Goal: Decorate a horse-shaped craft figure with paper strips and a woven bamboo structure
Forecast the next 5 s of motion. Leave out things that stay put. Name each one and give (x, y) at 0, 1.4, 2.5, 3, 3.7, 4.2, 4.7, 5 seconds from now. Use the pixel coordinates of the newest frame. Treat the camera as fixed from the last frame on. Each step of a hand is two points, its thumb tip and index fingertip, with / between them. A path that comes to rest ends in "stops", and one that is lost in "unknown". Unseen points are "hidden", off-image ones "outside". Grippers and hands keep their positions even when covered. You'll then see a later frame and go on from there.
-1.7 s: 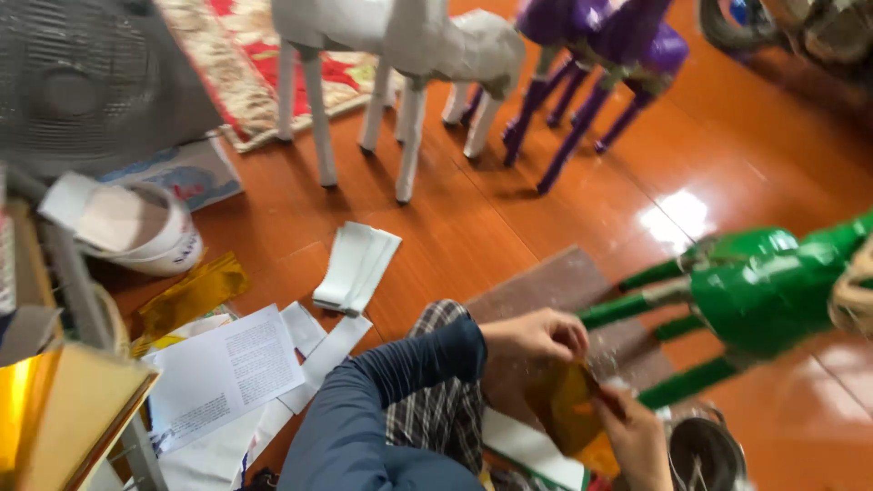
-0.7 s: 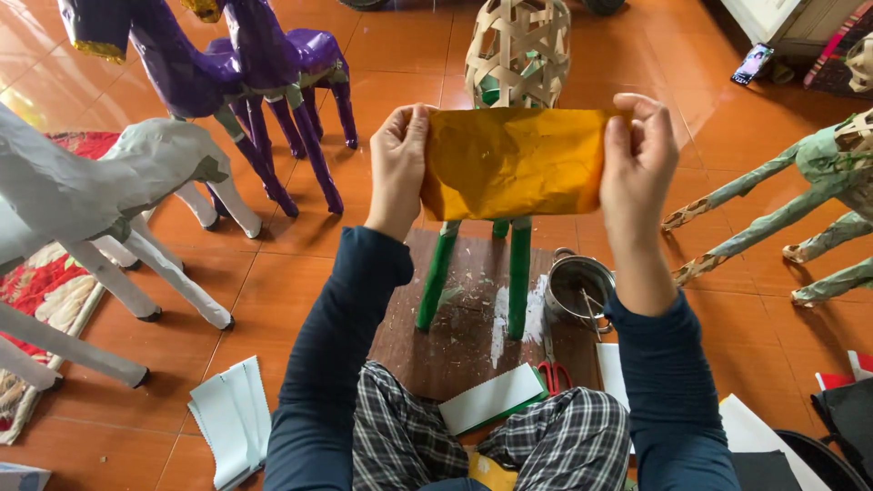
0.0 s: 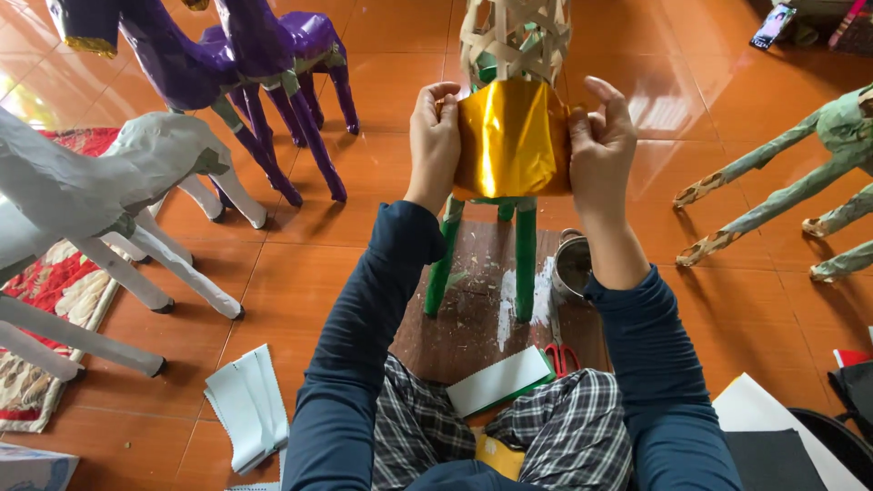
gold foil sheet: (513, 139) (497, 112) (446, 90) (442, 102) (430, 96) (369, 182) (352, 249) (355, 253)
green horse figure with woven bamboo head: (502, 109) (486, 130) (417, 149) (371, 153) (374, 149) (306, 187) (328, 185) (321, 185)
left hand: (451, 102)/(458, 92) (485, 80)/(464, 82) (418, 59)/(440, 64) (410, 69)/(426, 67) (391, 62)/(410, 65) (319, 193)/(328, 177) (295, 265)/(335, 229) (304, 275)/(350, 237)
right hand: (578, 119)/(587, 81) (524, 89)/(530, 55) (491, 132)/(486, 91) unknown

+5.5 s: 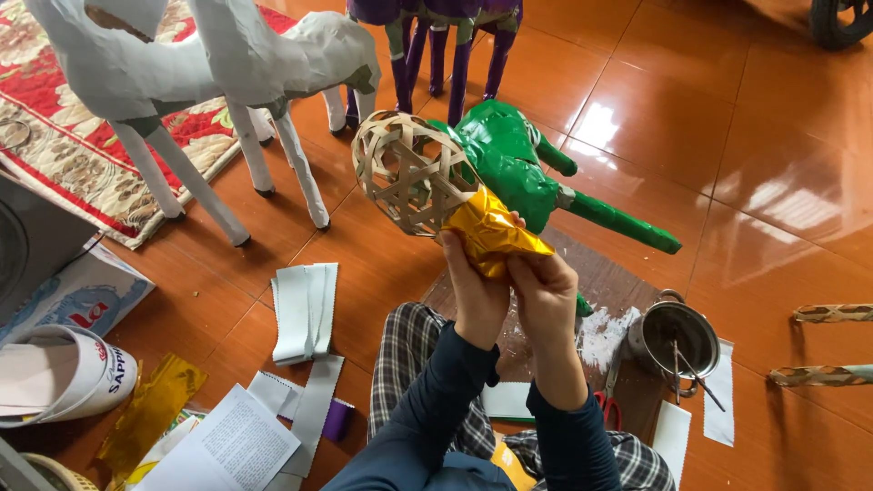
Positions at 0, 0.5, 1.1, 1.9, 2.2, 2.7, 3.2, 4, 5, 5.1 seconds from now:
gold foil sheet: (491, 232) (489, 226) (525, 212) (503, 201) (481, 211) (490, 217) (493, 219) (484, 220) (498, 208) (498, 207)
left hand: (439, 237)/(490, 211) (444, 229)/(486, 208) (483, 226)/(495, 202) (452, 211)/(471, 196) (434, 216)/(464, 190) (433, 226)/(470, 213) (437, 227)/(473, 212) (438, 223)/(469, 206) (455, 219)/(485, 201) (458, 217)/(485, 202)
right hand: (515, 260)/(515, 246) (494, 261)/(504, 248) (537, 234)/(551, 234) (522, 273)/(513, 267) (487, 247)/(495, 239) (506, 213)/(522, 202) (483, 214)/(511, 187) (508, 239)/(523, 215) (534, 228)/(561, 223) (535, 225)/(554, 234)

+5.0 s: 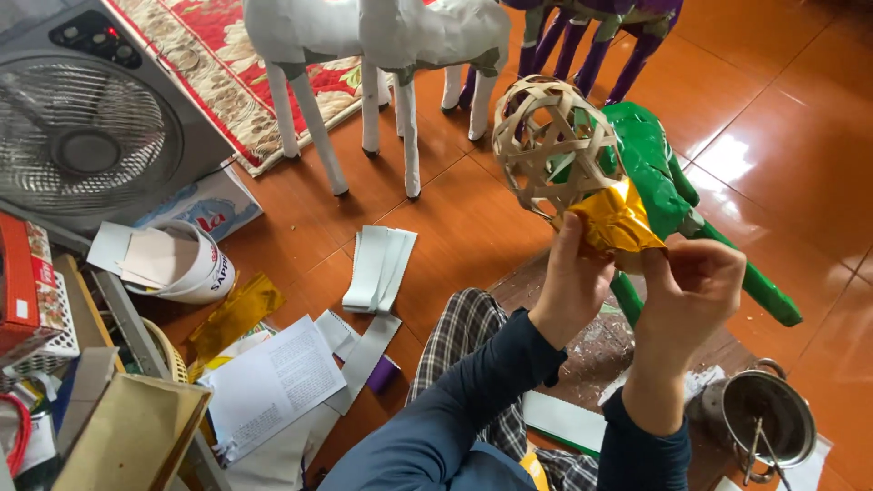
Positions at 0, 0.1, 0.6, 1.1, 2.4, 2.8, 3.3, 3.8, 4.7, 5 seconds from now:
gold foil sheet: (618, 220) (618, 218) (625, 217) (626, 215) (614, 216) (616, 222) (624, 220) (673, 144) outside (871, 256)
green horse figure with woven bamboo head: (638, 170) (638, 169) (642, 167) (645, 168) (649, 167) (652, 165) (660, 168) (690, 179) outside (869, 241)
left hand: (568, 219)/(605, 209) (571, 218)/(604, 210) (583, 216)/(607, 197) (585, 218)/(607, 208) (569, 218)/(607, 206) (571, 221)/(612, 210) (578, 219)/(610, 212) (633, 127)/(664, 126) outside outside/(872, 208)
right hand: (651, 251)/(688, 253) (654, 248)/(676, 262) (654, 249)/(664, 257) (645, 250)/(658, 245) (629, 255)/(661, 236) (637, 245)/(657, 201) (655, 252)/(711, 191) (727, 267)/(806, 198) (769, 291)/(820, 277) (789, 277)/(799, 270)

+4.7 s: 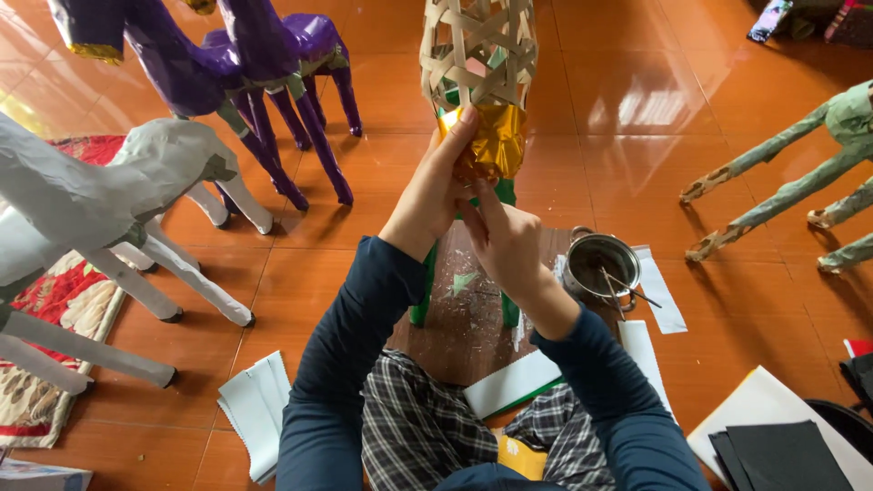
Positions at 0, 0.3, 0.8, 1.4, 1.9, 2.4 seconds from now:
green horse figure with woven bamboo head: (480, 136) (477, 136) (479, 137) (476, 140) (481, 161) (465, 169)
left hand: (466, 106)/(469, 108) (464, 111)/(469, 114) (470, 112)/(467, 109) (458, 101)/(462, 103) (435, 103)/(475, 113) (430, 110)/(459, 116)
right hand: (463, 203)/(474, 175) (462, 187)/(465, 178) (469, 199)/(479, 180) (477, 207)/(491, 164) (513, 174)/(506, 179) (498, 176)/(496, 183)

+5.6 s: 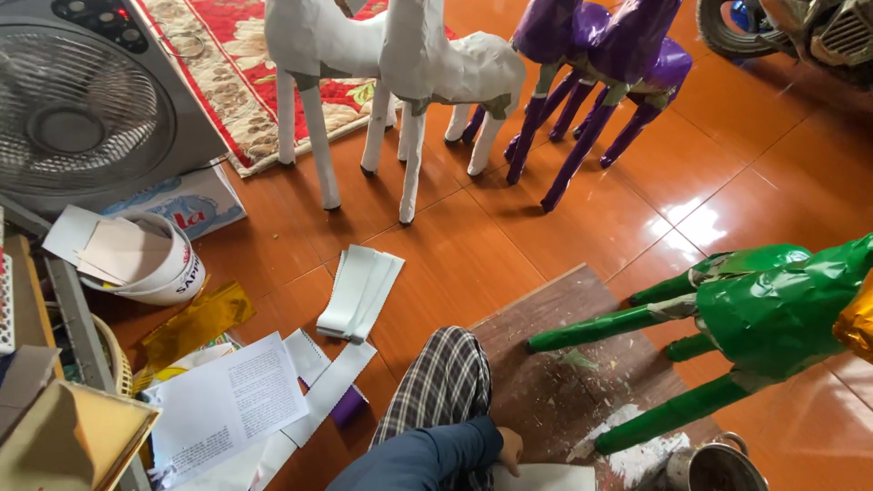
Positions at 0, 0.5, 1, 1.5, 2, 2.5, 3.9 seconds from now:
white-backed paper strip: (546, 479) (579, 475) (549, 489) (545, 481) (555, 446) (540, 418) (555, 411)
thin glue brush: outside outside outside outside outside outside (538, 480)
left hand: (523, 485)/(511, 472) (554, 486)/(555, 471) (531, 465)/(533, 459) (524, 455)/(529, 455) (533, 438)/(534, 429) (530, 428)/(522, 419) (547, 414)/(528, 414)

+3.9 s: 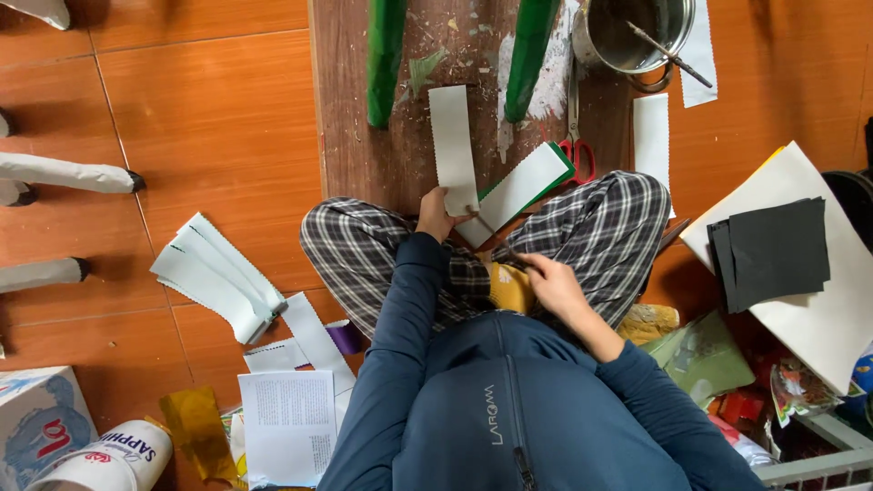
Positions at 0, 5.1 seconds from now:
white-backed paper strip: (453, 147) (480, 164)
thin glue brush: (496, 237) (674, 66)
right hand: (527, 272)/(515, 256) (458, 332)/(434, 331)

